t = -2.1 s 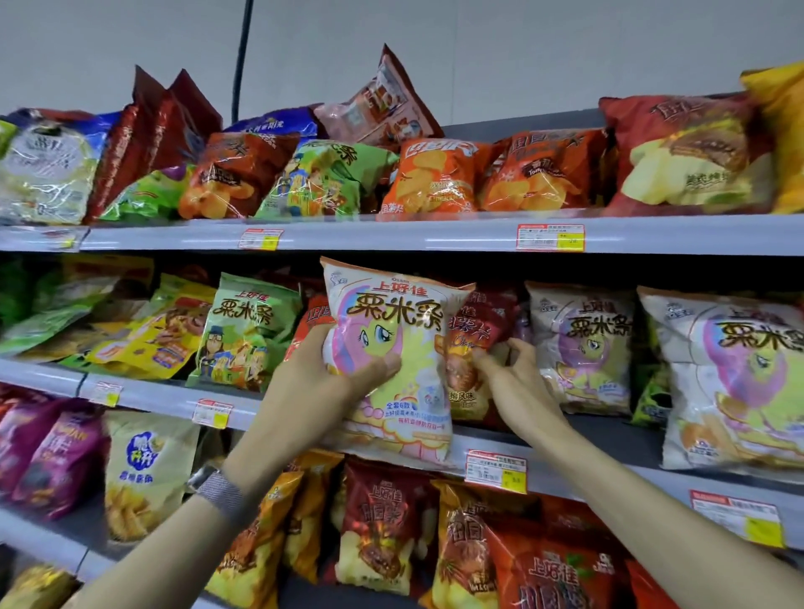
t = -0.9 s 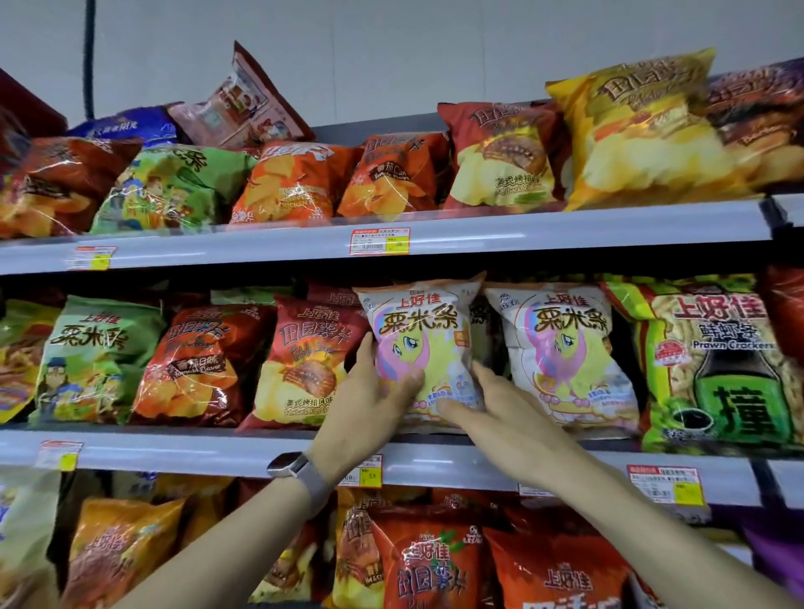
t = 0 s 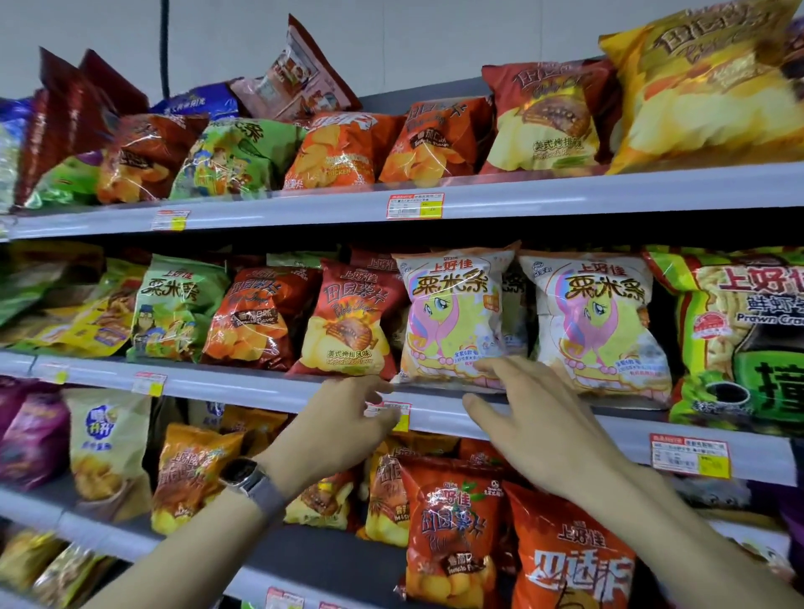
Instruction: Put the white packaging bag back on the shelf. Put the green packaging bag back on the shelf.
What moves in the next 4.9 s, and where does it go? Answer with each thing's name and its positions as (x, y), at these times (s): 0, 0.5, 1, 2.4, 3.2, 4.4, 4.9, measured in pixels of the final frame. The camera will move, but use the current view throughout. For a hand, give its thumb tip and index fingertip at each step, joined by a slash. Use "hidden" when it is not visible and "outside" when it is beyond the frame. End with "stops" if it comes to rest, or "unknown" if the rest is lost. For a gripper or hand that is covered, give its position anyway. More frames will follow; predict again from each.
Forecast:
light green corn stick bag: (176, 310) (176, 310) (176, 310) (89, 308) (163, 313) (285, 312) (298, 316)
orange-red tomato chip bag: (258, 316) (258, 316) (258, 316) (196, 303) hidden (179, 308) (179, 308)
left hand: (398, 402)/(393, 379) (239, 432)/(237, 416) (106, 377)/(107, 364) (57, 305)/(55, 303) (92, 310)/(97, 300) (225, 318)/(228, 332) (204, 309)/(218, 325)
right hand: (468, 389)/(475, 355) (297, 417)/(314, 398) (205, 347)/(227, 331) (174, 314)/(242, 281) (178, 306)/(207, 297) (232, 379)/(264, 327) (226, 364)/(250, 336)

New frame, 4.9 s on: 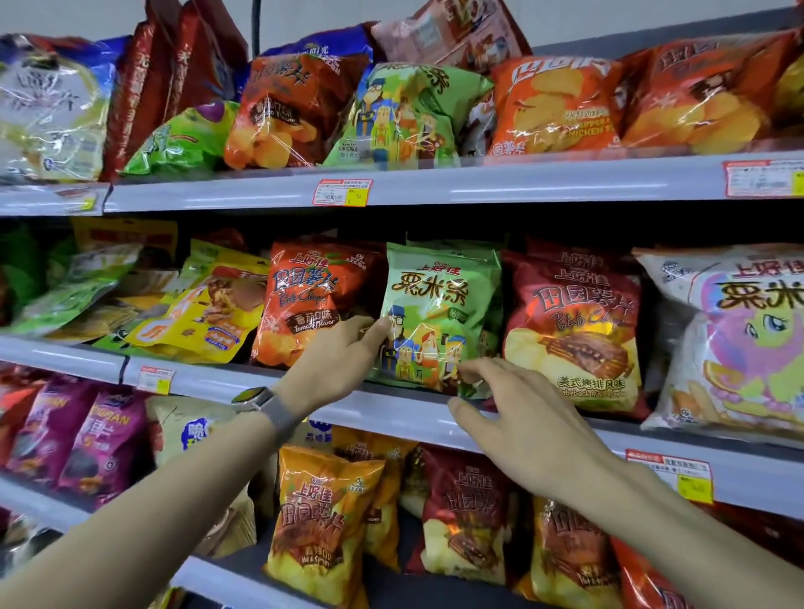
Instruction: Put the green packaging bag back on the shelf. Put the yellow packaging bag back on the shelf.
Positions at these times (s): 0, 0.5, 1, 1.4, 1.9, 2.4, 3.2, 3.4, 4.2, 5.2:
yellow chicken feet packets: (207, 308) (207, 308) (207, 308) (198, 305) (205, 302) (170, 295) (129, 295) (134, 290) (99, 284) (57, 290)
green and white chicken feet packets: (75, 291) (75, 291) (75, 291) (75, 291) (75, 291) (75, 291) (79, 295) (60, 293) outside outside
left hand: (385, 314)/(382, 332) (265, 394)/(274, 382) (102, 353)/(109, 351) (160, 314)/(145, 333) (164, 318)/(173, 312) (132, 314)/(143, 308) (47, 293)/(58, 307) (50, 290)/(35, 297) outside outside
right hand: (451, 395)/(456, 353) (322, 392)/(337, 372) (170, 338)/(192, 319) (177, 323)/(209, 294) (197, 301)/(247, 276) (138, 297)/(159, 290) (114, 300)/(135, 291) (122, 297)/(139, 286) (88, 293)/(116, 279) (34, 316)/(85, 284)

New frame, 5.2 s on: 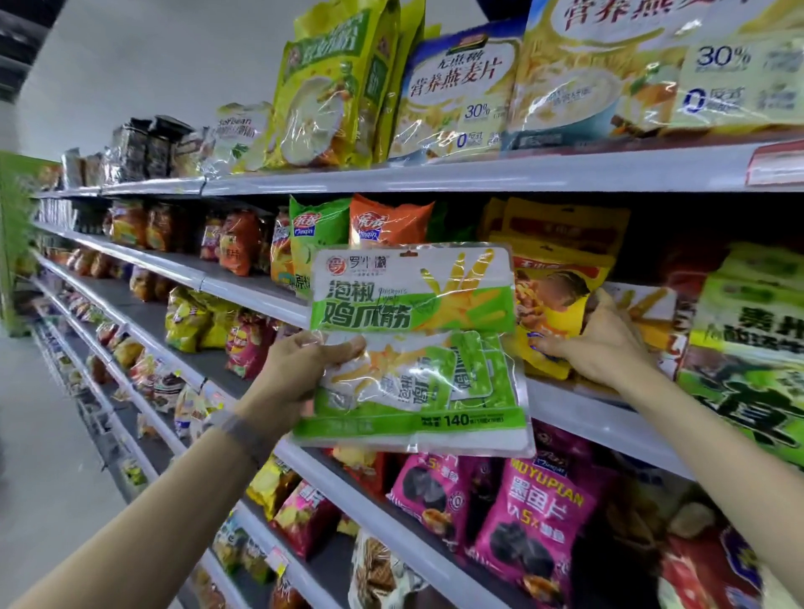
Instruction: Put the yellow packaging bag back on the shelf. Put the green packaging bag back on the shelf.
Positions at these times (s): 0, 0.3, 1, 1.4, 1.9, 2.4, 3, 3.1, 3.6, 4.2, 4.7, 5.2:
yellow chicken feet packets: (553, 305) (541, 306) (515, 308) stops
green and white chicken feet packets: (415, 348) (532, 312) outside outside outside outside outside outside hidden hidden hidden hidden
green Qinqin cucumber chip bag: (314, 236) (314, 236) (314, 236) (314, 236) (314, 236) (314, 236) (314, 236) (314, 236) (314, 236) (314, 249) (287, 251) (224, 266)
orange Qinqin chip bag: (389, 224) (389, 224) (389, 224) (389, 224) (389, 224) (389, 224) (389, 224) (389, 224) (389, 224) (376, 258) (362, 255) (330, 253)
left hand: (366, 352)/(355, 355) (453, 315)/(446, 320) (763, 359)/(750, 332) (744, 372)/(724, 321) (763, 398)/(741, 343) (746, 393)/(754, 372) (515, 403)/(492, 374) (480, 404)/(454, 381) (312, 356)/(296, 347) (330, 269)/(287, 230) (290, 240)/(265, 218) (227, 257)/(196, 229)
right hand: (530, 341)/(577, 299) (618, 297)/(593, 304) outside outside outside outside (570, 396)/(570, 379) (527, 390)/(528, 372) (382, 330)/(394, 297) (346, 274)/(432, 242) (345, 259)/(392, 250) (313, 255)/(357, 256)

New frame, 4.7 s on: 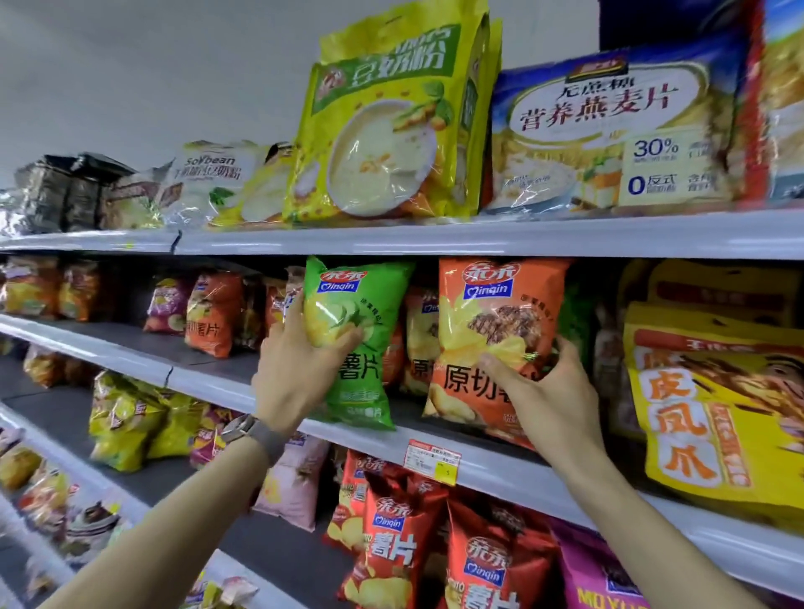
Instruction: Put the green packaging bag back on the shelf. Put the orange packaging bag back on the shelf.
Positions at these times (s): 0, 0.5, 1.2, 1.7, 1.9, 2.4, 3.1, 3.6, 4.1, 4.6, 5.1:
green Qinqin cucumber chip bag: (352, 339) (257, 373) (393, 391) (528, 355) (531, 344) (530, 354) (537, 358) stops
orange Qinqin chip bag: (494, 345) (407, 336) (401, 339) stops
orange and white Haoyouqu chip bag: (291, 299) (291, 299) (291, 299) (291, 299) (291, 299) (291, 299) (291, 299) (291, 299) (291, 299) (291, 299) (295, 321)
left hand: (367, 326)/(311, 290) (273, 363)/(204, 315) (405, 392)/(346, 320) (549, 331)/(482, 291) (550, 340)/(487, 285) (543, 383)/(519, 343) (483, 500)/(459, 463) (302, 526)/(284, 490) (159, 437)/(149, 435) (184, 365)/(183, 351) (196, 327)/(174, 295)
right hand: (481, 356)/(532, 336) (390, 343)/(439, 337) (429, 388)/(426, 372) (532, 349)/(547, 323) (544, 347)/(565, 311) (562, 386)/(574, 351) (566, 506)/(546, 464) (342, 522)/(356, 506) (226, 407)/(244, 392) (264, 358)/(315, 320) (274, 346)/(328, 317)

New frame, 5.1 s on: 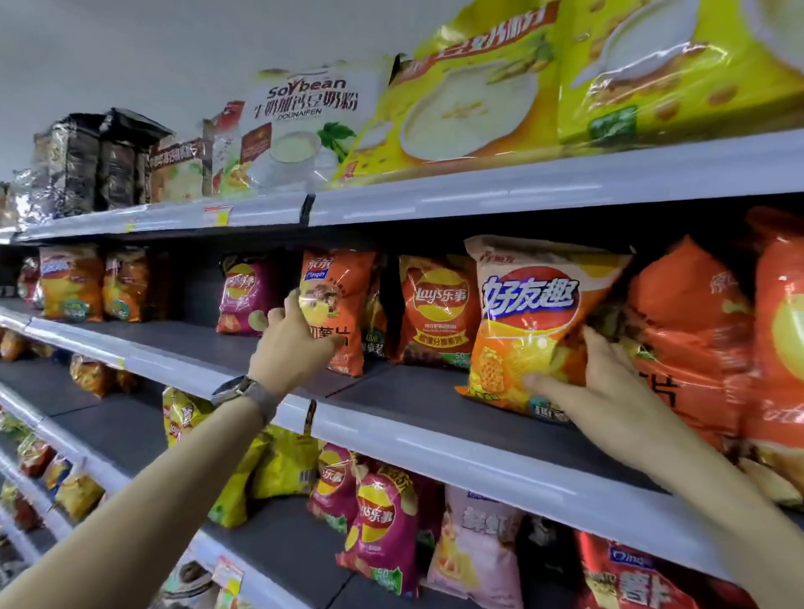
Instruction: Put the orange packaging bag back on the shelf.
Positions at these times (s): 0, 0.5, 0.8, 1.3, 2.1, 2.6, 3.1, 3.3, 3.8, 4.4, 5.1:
orange Qinqin chip bag: (333, 308) (339, 309) (344, 304) (275, 300) (231, 316) (292, 326) (458, 330) (510, 328) (539, 328) (536, 329) (529, 328)
orange and white Haoyouqu chip bag: (534, 326) (528, 328) (507, 325) (377, 314) (324, 309) (271, 255) (307, 306) (307, 306) (307, 306) (307, 306) (315, 304)
left hand: (342, 339)/(299, 291) (352, 319)/(287, 291) (347, 311)/(302, 283) (269, 303)/(236, 273) (219, 321)/(190, 282) (273, 332)/(261, 283) (458, 320)/(428, 273) (511, 339)/(476, 281) (507, 394)/(502, 343) (407, 328)/(405, 281) (346, 331)/(295, 271)
right hand: (520, 375)/(580, 317) (493, 359)/(561, 331) (473, 353)/(525, 330) (351, 332)/(384, 321) (284, 343)/(346, 310) (302, 343)/(337, 318) (403, 352)/(467, 319) (509, 363)/(565, 324) (560, 383)/(596, 364) (568, 388)/(582, 381) (557, 386)/(550, 346)

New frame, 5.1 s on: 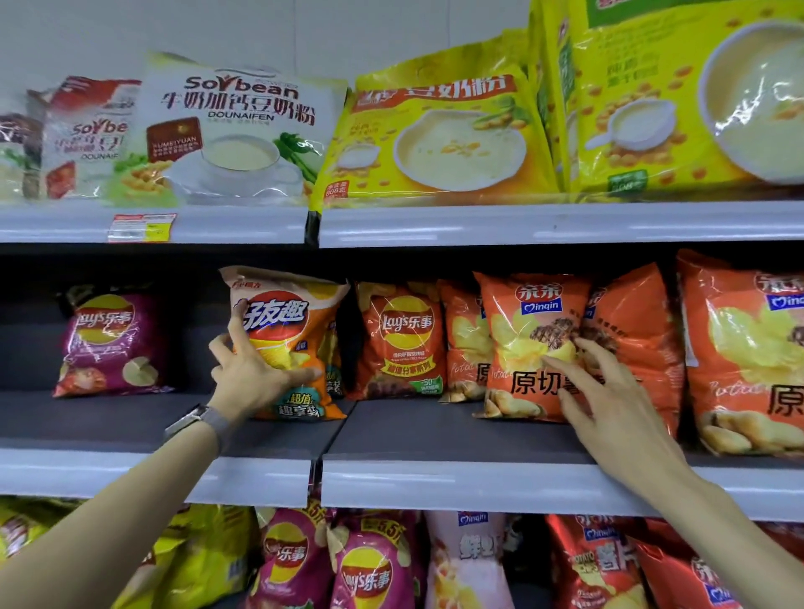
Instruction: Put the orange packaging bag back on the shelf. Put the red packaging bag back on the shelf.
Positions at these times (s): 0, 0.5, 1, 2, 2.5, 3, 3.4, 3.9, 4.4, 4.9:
orange and white Haoyouqu chip bag: (284, 342) (278, 341) (268, 347) hidden hidden hidden hidden hidden hidden hidden
left hand: (324, 371)/(242, 302) (320, 375)/(247, 304) (402, 413)/(388, 370) outside outside unknown
right hand: (564, 395)/(548, 361) (567, 395)/(547, 361) (546, 406)/(551, 365) outside unknown

